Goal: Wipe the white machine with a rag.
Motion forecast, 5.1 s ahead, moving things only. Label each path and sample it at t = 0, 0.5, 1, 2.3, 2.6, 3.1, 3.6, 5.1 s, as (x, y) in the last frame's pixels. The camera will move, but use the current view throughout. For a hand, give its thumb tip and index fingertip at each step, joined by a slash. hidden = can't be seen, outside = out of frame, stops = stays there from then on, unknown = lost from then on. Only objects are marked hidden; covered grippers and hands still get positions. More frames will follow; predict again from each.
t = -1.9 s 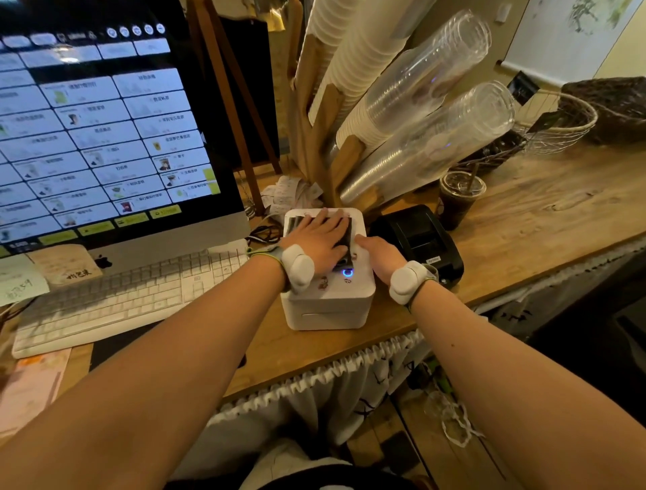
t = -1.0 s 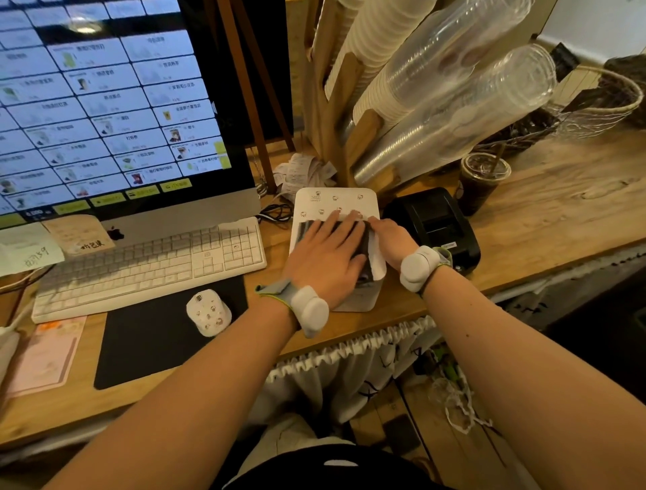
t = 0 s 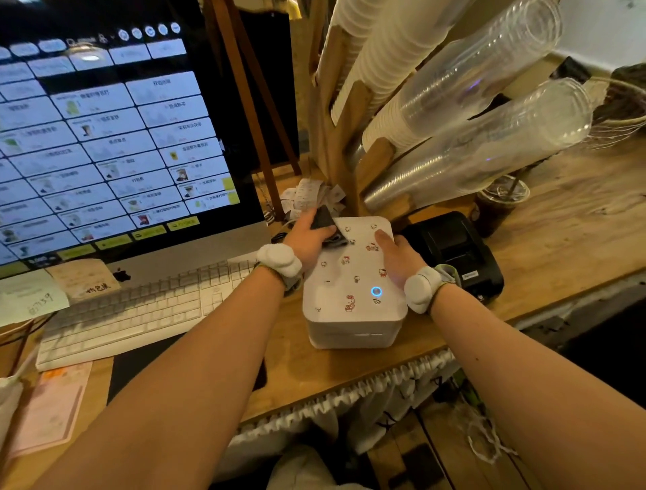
dark gray rag: (327, 226) (300, 256) (300, 256) (307, 308) (333, 277) (345, 308) (377, 310) (366, 313)
left hand: (333, 224)/(319, 203) (306, 257)/(313, 258) (309, 260)/(318, 260) (300, 297)/(306, 301) (326, 262)/(323, 239) (319, 255)/(339, 244) (325, 284)/(331, 253) (325, 306)/(330, 252)
right hand: (380, 230)/(381, 241) (380, 231)/(382, 239) (380, 229)/(381, 241) (379, 227)/(375, 250) (371, 225)/(397, 233) (341, 281)/(346, 274) (379, 302)/(381, 285) (368, 309)/(386, 313)

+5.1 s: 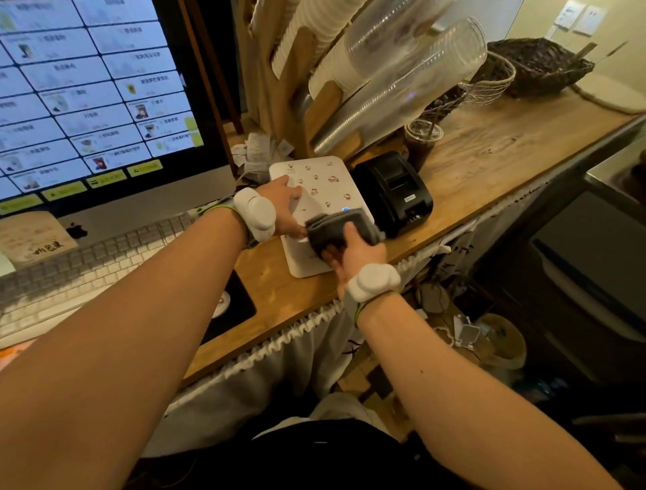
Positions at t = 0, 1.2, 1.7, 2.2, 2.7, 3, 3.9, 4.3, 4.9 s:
dark gray rag: (339, 230) (304, 261) (333, 233) (364, 203) (355, 183) (363, 201) (359, 186) (364, 202) (370, 231)
left hand: (305, 228)/(301, 184) (308, 228)/(302, 183) (307, 230)/(301, 185) (327, 229)/(302, 185) (363, 221)/(336, 163) (364, 220)/(333, 169) (360, 220)/(336, 165) stops
right hand: (342, 223)/(354, 231) (322, 243)/(312, 273) unknown

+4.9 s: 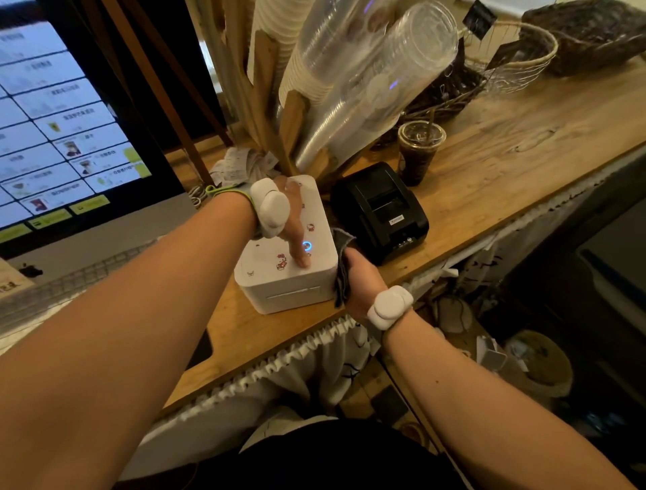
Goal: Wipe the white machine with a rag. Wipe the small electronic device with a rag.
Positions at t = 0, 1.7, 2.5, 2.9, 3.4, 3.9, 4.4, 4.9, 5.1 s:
dark gray rag: (342, 263) (380, 207) (412, 215) (405, 216) (387, 203) (295, 201) (161, 239) outside outside
white box-shaped machine with stickers: (288, 248) (288, 248) (298, 241) (307, 240) (311, 239) (317, 249) stops
left hand: (314, 259)/(295, 192) (290, 196)/(238, 172) (296, 215)/(278, 213) (302, 212)/(275, 215) (297, 182)/(251, 168) (280, 189)/(275, 187) (149, 210)/(147, 209) outside outside
right hand: (341, 242)/(322, 249) (365, 181)/(372, 188) (391, 187)/(396, 194) (383, 189)/(390, 197) (380, 169)/(381, 182) (300, 164)/(291, 165) (142, 209)/(152, 209) outside outside

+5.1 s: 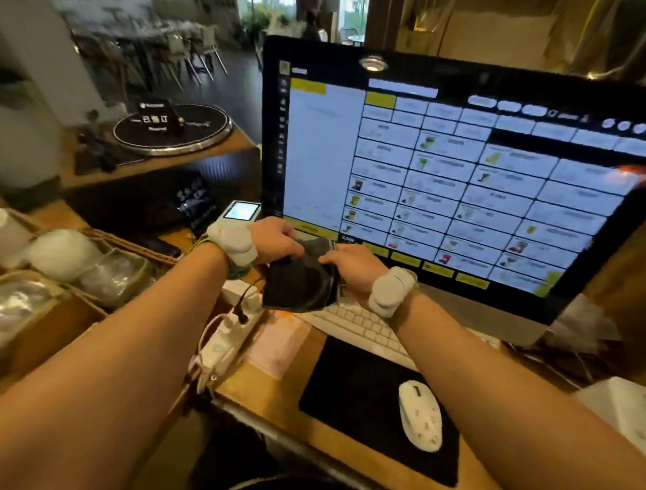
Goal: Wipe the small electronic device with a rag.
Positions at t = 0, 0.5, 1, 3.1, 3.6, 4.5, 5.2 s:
dark gray rag: (300, 277) (216, 230) (232, 205) (246, 196) (268, 206) (258, 210) (245, 209)
left hand: (301, 255)/(301, 249) (209, 211)/(216, 204) (231, 207)/(232, 203) (240, 202)/(236, 202) (254, 209)/(256, 213) (250, 210)/(259, 204) (234, 213)/(252, 208)
right hand: (318, 257)/(318, 265) (227, 236)/(233, 234) (237, 217)/(253, 220) (246, 224)/(249, 225) stops

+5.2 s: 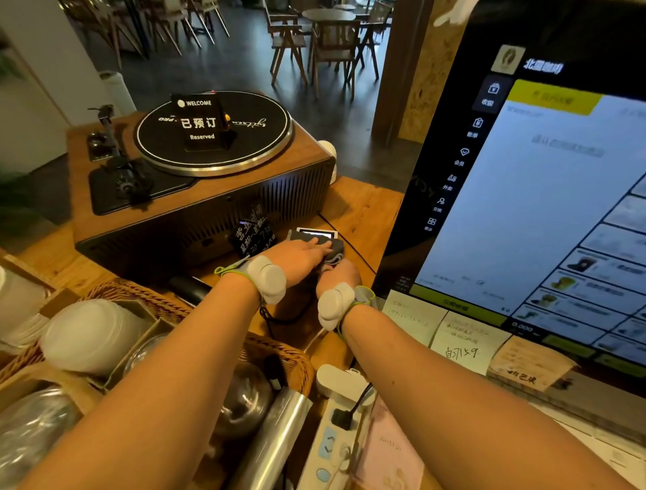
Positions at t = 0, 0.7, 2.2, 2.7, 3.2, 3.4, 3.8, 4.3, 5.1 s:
dark gray rag: (323, 248) (325, 261) (332, 243) (327, 247) (318, 269) (311, 270) (322, 273) (318, 275) (306, 273)
left hand: (311, 255)/(330, 243) (313, 270)/(326, 252) (307, 257)/(295, 243) (304, 258)/(297, 250) (293, 251)/(290, 246) (296, 248)/(306, 238) (326, 285)/(329, 252) (310, 283)/(328, 260) (298, 281)/(298, 259)
right hand: (327, 266)/(332, 264) (330, 281)/(332, 276) (321, 263)/(327, 260) (325, 259)/(331, 256) (330, 262)/(333, 261) (334, 256)/(326, 257) (332, 258)/(340, 255) (338, 249)/(337, 254) (339, 256)/(341, 257)

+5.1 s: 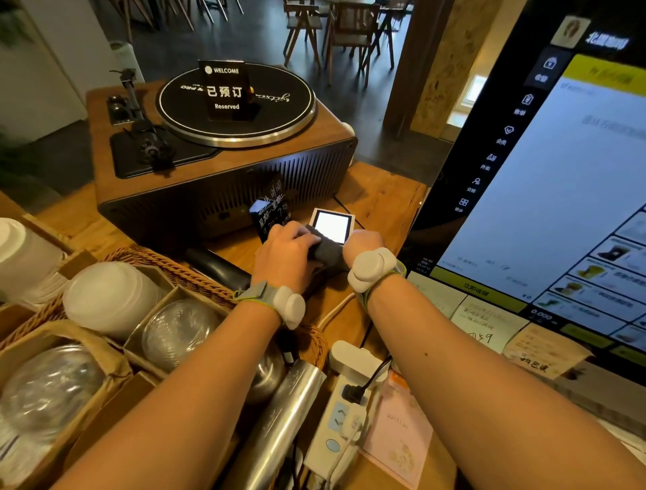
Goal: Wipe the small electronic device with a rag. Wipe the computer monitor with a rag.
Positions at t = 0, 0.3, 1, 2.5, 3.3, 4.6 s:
dark gray rag: (323, 253) (334, 255) (306, 231) (326, 240) (480, 192) (490, 159)
left hand: (315, 260)/(316, 238) (323, 259)/(320, 237) (302, 238)/(302, 240) (331, 217)/(353, 210) (507, 146)/(556, 144) (483, 33)/(507, 110)
right hand: (358, 237)/(358, 239) (352, 240)/(349, 244) (347, 244)/(347, 248) (344, 231)/(340, 229) (538, 140)/(503, 141) (491, 182)/(494, 135)

